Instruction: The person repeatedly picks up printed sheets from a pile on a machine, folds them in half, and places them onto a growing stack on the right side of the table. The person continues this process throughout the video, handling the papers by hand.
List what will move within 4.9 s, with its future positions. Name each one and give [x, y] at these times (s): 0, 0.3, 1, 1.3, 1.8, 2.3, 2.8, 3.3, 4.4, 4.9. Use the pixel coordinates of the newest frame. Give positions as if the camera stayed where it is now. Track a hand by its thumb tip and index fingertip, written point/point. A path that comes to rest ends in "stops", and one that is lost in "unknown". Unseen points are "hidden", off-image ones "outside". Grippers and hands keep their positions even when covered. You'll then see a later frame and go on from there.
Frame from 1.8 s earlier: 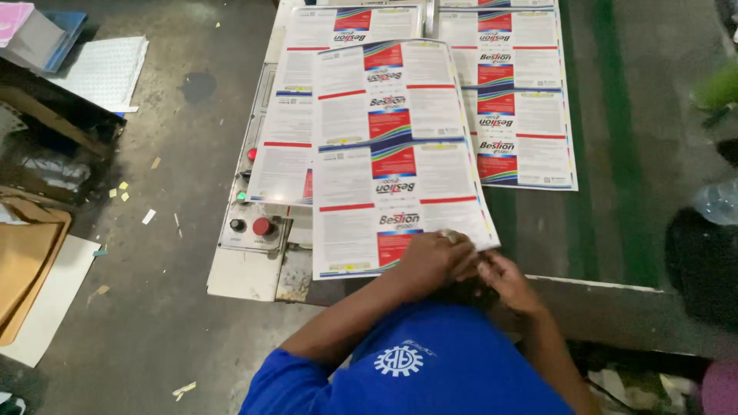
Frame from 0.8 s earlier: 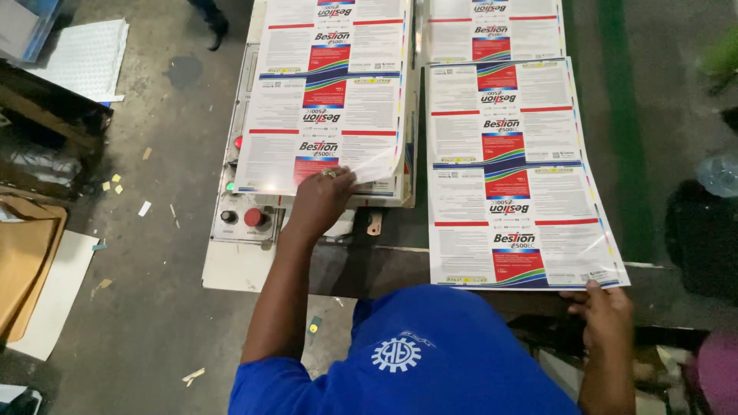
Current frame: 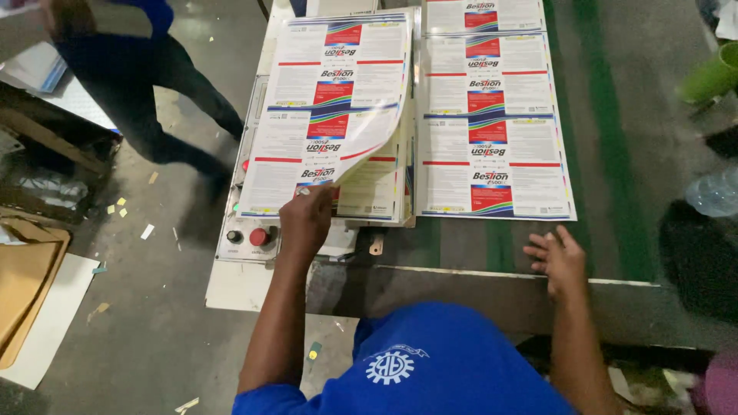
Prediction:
printed label sheet: [331, 111] [358, 122] [447, 155] [491, 172] [493, 174] [489, 143] [481, 72] [477, 1] outside outside
printed label sheet: [371, 190] [371, 190] [371, 190] [371, 190] [332, 101] [331, 103] [330, 90] [333, 66] [500, 85] [484, 29]
printed label sheet: hidden hidden hidden hidden hidden hidden hidden [385, 189] [385, 189] [336, 63]
left hand: [334, 197]/[336, 190] [411, 234]/[412, 220] [387, 225]/[382, 205] [381, 234]/[353, 194] [358, 213]/[348, 192] [349, 208]/[350, 205] [347, 213]/[349, 201] [348, 199]/[352, 189] [374, 206]/[360, 173] [354, 184]/[358, 177]
right hand: [550, 234]/[557, 224] [503, 250]/[500, 238] [538, 262]/[535, 257] [574, 279]/[572, 276] [571, 280]/[566, 276] [554, 244]/[550, 240] [542, 155]/[539, 150] [534, 62]/[525, 66] [557, 184]/[556, 179] [526, 99]/[521, 100]

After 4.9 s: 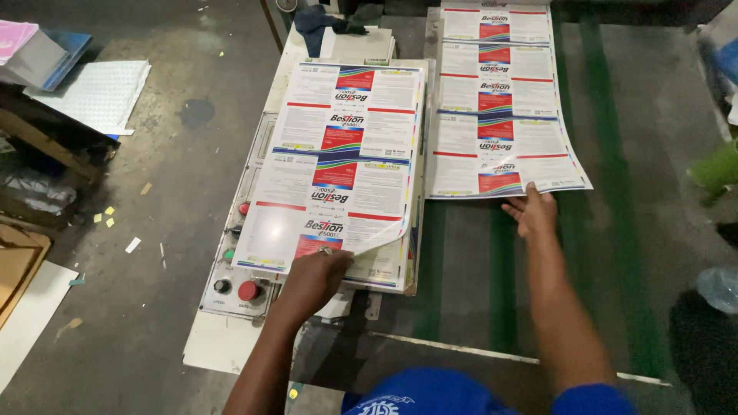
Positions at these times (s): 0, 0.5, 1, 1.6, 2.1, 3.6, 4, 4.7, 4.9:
printed label sheet: [496, 114] [494, 78] [494, 78] [494, 78] hidden hidden hidden hidden hidden
printed label sheet: [339, 156] [375, 182] [491, 210] [492, 164] [506, 131] [506, 131] hidden hidden hidden
printed label sheet: [378, 267] [378, 267] [378, 267] [334, 158] [357, 184] [495, 176] [517, 160] stops
printed label sheet: hidden hidden hidden [375, 272] [375, 272] [347, 178] [405, 251] [532, 316] [537, 328]
printed label sheet: hidden hidden hidden hidden hidden [375, 268] [375, 268] [375, 268] [352, 179]
left hand: [344, 267]/[349, 258] [435, 306]/[443, 285] [368, 291]/[358, 245] [346, 268]/[351, 264] [406, 297]/[407, 287] [346, 267]/[346, 260] [430, 328]/[430, 320] [352, 305]/[353, 269] [344, 290]/[347, 272]
right hand: [531, 183]/[525, 181] [458, 298]/[449, 275] [563, 321]/[565, 312] [542, 248]/[544, 240] [473, 289]/[467, 271] [548, 278]/[543, 270] [473, 326]/[466, 308] [576, 390]/[576, 377] [569, 391]/[570, 377]

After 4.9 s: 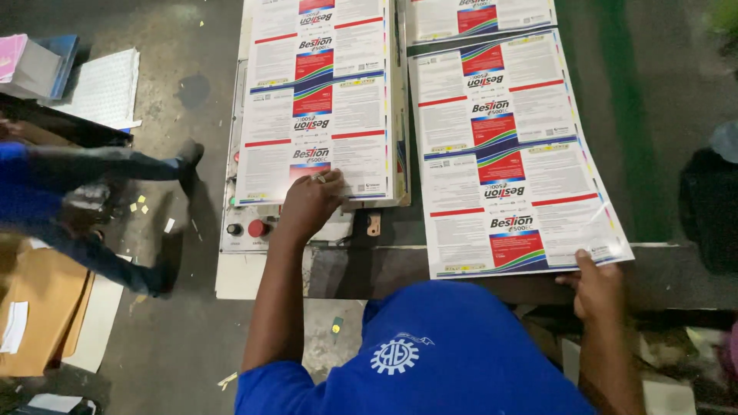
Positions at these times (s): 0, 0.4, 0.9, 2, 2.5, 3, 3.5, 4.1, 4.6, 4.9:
printed label sheet: [497, 148] [492, 104] [458, 22] [458, 22] [458, 22] [458, 22] hidden hidden hidden hidden
printed label sheet: [314, 83] [313, 85] [307, 89] [485, 125] [479, 125] [464, 20] outside stops
printed label sheet: hidden hidden hidden [340, 111] [305, 107] [301, 88] [307, 99] [398, 95] [479, 99] [479, 57]
printed label sheet: hidden hidden hidden hidden hidden hidden [357, 187] [357, 187] [300, 100] [302, 98]
left hand: [340, 204]/[340, 186] [342, 206]/[340, 191] [321, 175]/[314, 173] [374, 203]/[350, 173] [334, 201]/[313, 176] [340, 225]/[345, 209] [286, 182]/[289, 179] [404, 210]/[390, 179] [352, 233]/[332, 187] [337, 221]/[337, 210]
right hand: [579, 253]/[580, 242] [546, 195]/[542, 188] [530, 215]/[533, 198] [577, 227]/[577, 219] [570, 229]/[574, 218] [535, 117]/[537, 112] [517, 155]/[518, 144] [512, 191]/[511, 178] [565, 192]/[570, 180] [548, 139]/[551, 131]

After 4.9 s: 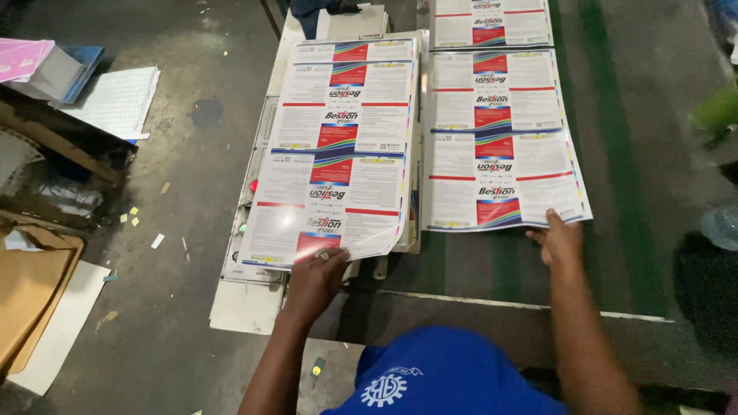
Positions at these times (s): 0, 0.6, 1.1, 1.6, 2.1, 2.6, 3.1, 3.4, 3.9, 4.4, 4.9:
printed label sheet: [494, 133] [465, 91] [465, 91] [465, 91] [465, 91] hidden hidden hidden hidden hidden hidden
printed label sheet: [334, 153] [366, 176] [454, 194] [479, 208] [491, 152] [678, 195] [678, 195] hidden hidden hidden hidden
printed label sheet: [349, 51] [349, 51] [349, 51] [349, 51] [337, 148] [424, 206] [502, 199] [547, 205] [507, 179] [498, 96] [489, 47]
printed label sheet: hidden hidden hidden hidden [370, 128] [370, 128] [370, 128] [370, 128] [370, 128] [343, 112] [347, 122]
left hand: [343, 265]/[345, 255] [418, 284]/[421, 269] [357, 270]/[338, 234] [330, 249]/[336, 234] [334, 249]/[333, 248] [480, 325]/[485, 306] outside outside/[631, 403] [407, 287]/[425, 252] [378, 241]/[344, 196] [372, 227]/[375, 214]
right hand: [549, 210]/[552, 202] [448, 286]/[439, 272] [545, 293]/[545, 284] [555, 306]/[553, 297] [549, 220]/[543, 218] [487, 308]/[473, 291] [580, 317]/[576, 297] [610, 324]/[606, 312] [555, 293]/[553, 283] [540, 180]/[535, 176] [461, 260]/[456, 246]

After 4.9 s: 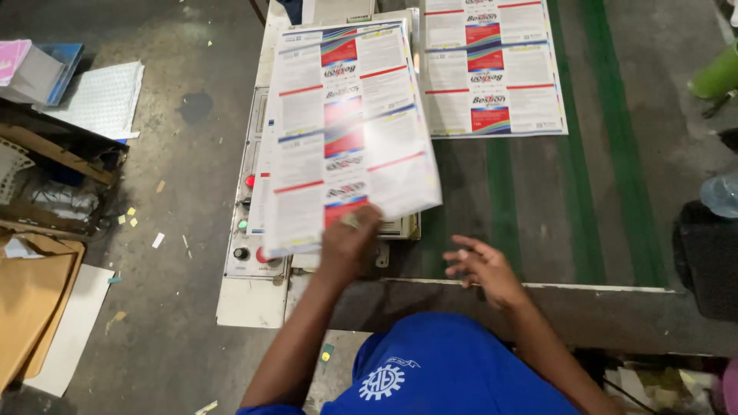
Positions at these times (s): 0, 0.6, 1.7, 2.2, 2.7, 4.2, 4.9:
printed label sheet: [344, 129] [487, 152] [494, 54] [494, 54] [494, 54] hidden hidden
printed label sheet: [259, 184] [259, 184] [373, 147] [461, 157] [500, 176] [491, 53] [491, 53]
printed label sheet: hidden hidden [279, 147] [279, 147] [338, 120] [491, 170] [498, 165]
left hand: [375, 226]/[377, 213] [388, 240]/[362, 199] [435, 267]/[435, 246] [385, 237]/[368, 203] [361, 228]/[364, 217] [375, 242]/[356, 202] [358, 221]/[360, 211]
right hand: [464, 252]/[459, 237] [551, 265]/[549, 258] [461, 265]/[455, 254] [552, 263]/[551, 252] [572, 285]/[575, 274] [580, 282]/[584, 265] [573, 267]/[577, 257]

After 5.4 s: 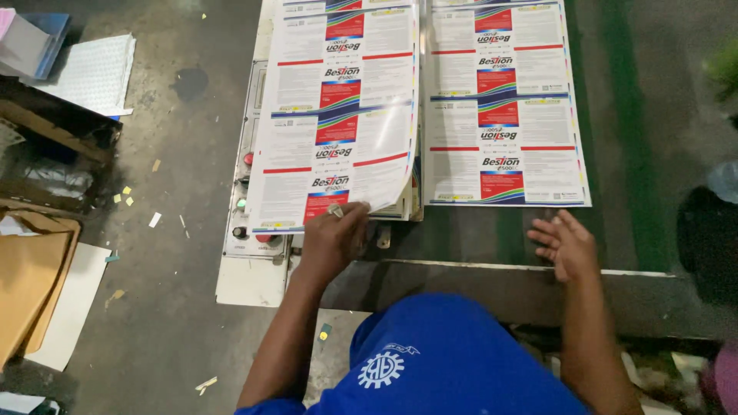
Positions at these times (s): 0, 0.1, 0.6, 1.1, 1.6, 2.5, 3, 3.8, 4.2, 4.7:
printed label sheet: [338, 112] [350, 119] [410, 151] [500, 164] [503, 154] [538, 63] [538, 63] [538, 63] hidden hidden
printed label sheet: [385, 205] [385, 205] [385, 205] [385, 205] [339, 97] [396, 145] [481, 151] [510, 139] [514, 78] [514, 78]
printed label sheet: hidden hidden hidden hidden [386, 198] [386, 198] [386, 198] [341, 98] [355, 125] [400, 147]
left hand: [364, 222]/[366, 208] [391, 233]/[391, 221] [434, 246]/[431, 223] [364, 223]/[357, 187] [358, 197]/[359, 189] [470, 270]/[467, 248] [372, 222]/[355, 181] [359, 196]/[360, 186] [391, 228]/[390, 219] [451, 260]/[446, 238]
right hand: [556, 221]/[560, 211] [530, 231]/[528, 221] [516, 247]/[510, 238] [599, 271]/[597, 261] [579, 263]/[582, 253] [476, 254]/[466, 242] [575, 256]/[574, 247] [561, 238]/[561, 230] [540, 241]/[542, 229] [499, 246]/[491, 241]

